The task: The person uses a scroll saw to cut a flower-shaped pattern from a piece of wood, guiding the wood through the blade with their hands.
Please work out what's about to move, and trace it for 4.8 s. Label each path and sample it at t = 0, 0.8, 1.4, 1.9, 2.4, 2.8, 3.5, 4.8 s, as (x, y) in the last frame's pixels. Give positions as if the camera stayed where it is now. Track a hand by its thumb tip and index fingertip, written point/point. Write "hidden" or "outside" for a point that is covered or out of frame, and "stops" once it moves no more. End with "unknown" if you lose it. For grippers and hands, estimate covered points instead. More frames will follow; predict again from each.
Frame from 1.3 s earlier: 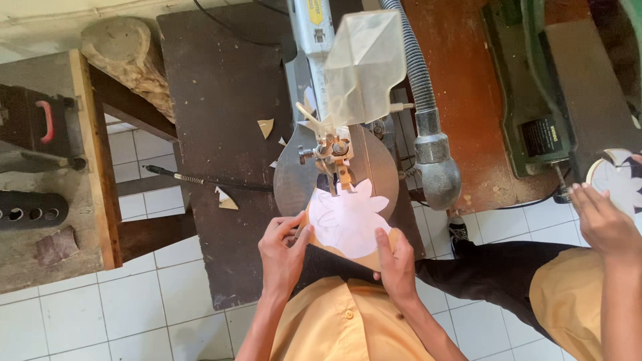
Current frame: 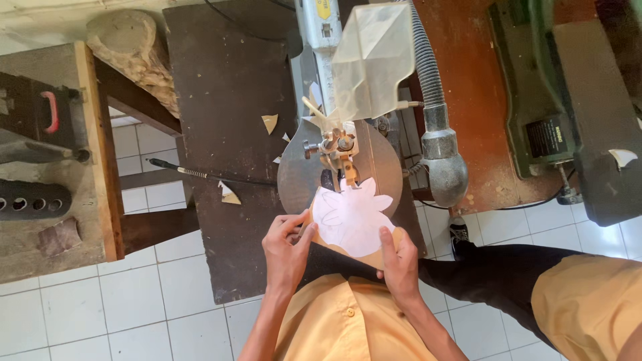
wood piece with white flower template: (353, 223) (363, 251) (359, 279) (359, 323) (352, 297) (345, 279) (363, 260) (382, 195)
left hand: (314, 224)/(309, 212) (337, 251)/(334, 232) (329, 252)/(335, 259) (330, 304)/(337, 283) (291, 270)/(315, 255) (306, 261)/(301, 255) (324, 285)/(316, 257) (364, 236)/(346, 206)
right hand: (384, 228)/(382, 241) (394, 241)/(399, 255) (395, 262)/(404, 275) (396, 290)/(396, 305) (398, 295)/(402, 314) (382, 276)/(379, 283) (397, 258)/(394, 258) (411, 171)/(425, 164)

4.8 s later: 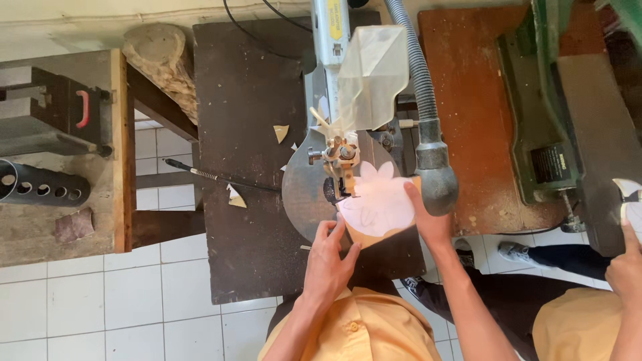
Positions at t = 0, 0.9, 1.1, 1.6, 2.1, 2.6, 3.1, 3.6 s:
wood piece with white flower template: (379, 206) (353, 239) (349, 239) (343, 238) (339, 236) stops
left hand: (359, 243)/(344, 214) (351, 247)/(327, 202) (344, 249)/(326, 202) (339, 247)/(323, 199) (335, 246)/(321, 198) stops
right hand: (408, 185)/(423, 180) (367, 268)/(364, 277) (359, 269)/(352, 277) (352, 266)/(349, 281) (348, 266)/(345, 281) (345, 265)/(340, 280) (344, 264)/(340, 278) (345, 259)/(339, 280)

